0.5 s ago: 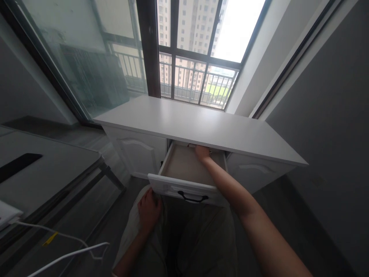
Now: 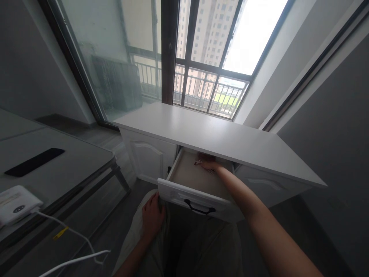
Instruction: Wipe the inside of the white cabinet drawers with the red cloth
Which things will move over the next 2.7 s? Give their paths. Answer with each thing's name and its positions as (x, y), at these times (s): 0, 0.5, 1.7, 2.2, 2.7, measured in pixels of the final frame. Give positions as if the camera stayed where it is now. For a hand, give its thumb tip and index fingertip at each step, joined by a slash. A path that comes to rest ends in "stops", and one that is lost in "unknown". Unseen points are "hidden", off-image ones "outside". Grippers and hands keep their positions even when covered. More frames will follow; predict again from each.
red patterned cloth: (204, 159) (202, 184) (217, 166) stops
right hand: (200, 166)/(195, 165) (198, 192)/(199, 193) (216, 163)/(213, 160) unknown

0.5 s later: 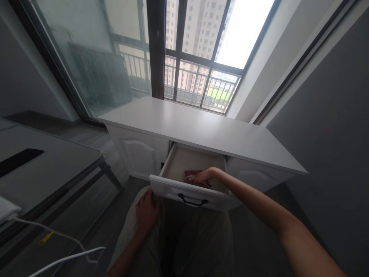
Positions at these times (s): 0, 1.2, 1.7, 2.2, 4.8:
red patterned cloth: (195, 178) (210, 160) (210, 160) (210, 161) (175, 159)
right hand: (192, 185)/(192, 187) (209, 157)/(205, 154) unknown

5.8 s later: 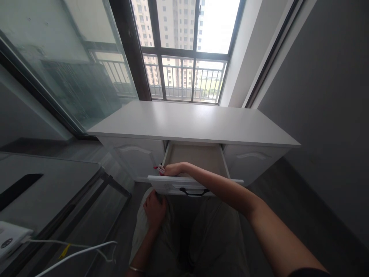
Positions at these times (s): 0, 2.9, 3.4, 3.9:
red patterned cloth: (160, 168) (187, 163) (177, 168) (166, 173)
right hand: (164, 178)/(166, 178) (188, 162)/(186, 165) unknown

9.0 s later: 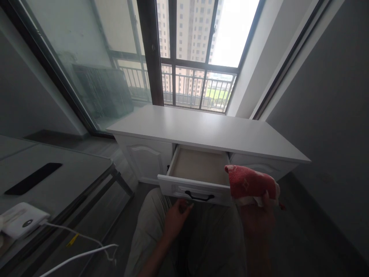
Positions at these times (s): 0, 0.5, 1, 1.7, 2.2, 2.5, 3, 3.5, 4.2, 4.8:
red patterned cloth: hidden hidden (252, 191) (249, 192) (249, 195) (247, 195) (245, 192) (244, 190) (245, 197) (242, 196)
white drawer with black handle: (199, 178) (199, 177) (199, 168) (201, 158) stops
left hand: (190, 204)/(188, 205) (197, 194)/(196, 202) (200, 177)/(197, 184) (202, 157)/(199, 162) (201, 158)/(199, 162) (200, 157)/(199, 161) (204, 181)/(201, 177) (204, 181)/(202, 177) (200, 187)/(202, 175) (201, 191)/(201, 178)

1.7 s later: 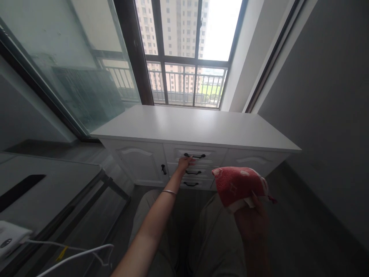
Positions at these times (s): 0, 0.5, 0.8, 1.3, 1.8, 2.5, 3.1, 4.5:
white drawer with black handle: (193, 172) (193, 172) (193, 172) (193, 172) (193, 171) (193, 172) (192, 174) (190, 191)
left hand: (195, 155)/(193, 160) (193, 156)/(192, 160) (193, 155)/(192, 159) (199, 178)/(196, 174) (200, 178)/(198, 174) (196, 184)/(198, 173) (197, 189)/(197, 175) (196, 228)/(196, 210)
right hand: (253, 193)/(255, 181) (254, 195)/(253, 183) (252, 195)/(252, 185) (249, 192)/(248, 182) (248, 190)/(246, 181) (250, 196)/(247, 188) (247, 194)/(243, 186) unknown

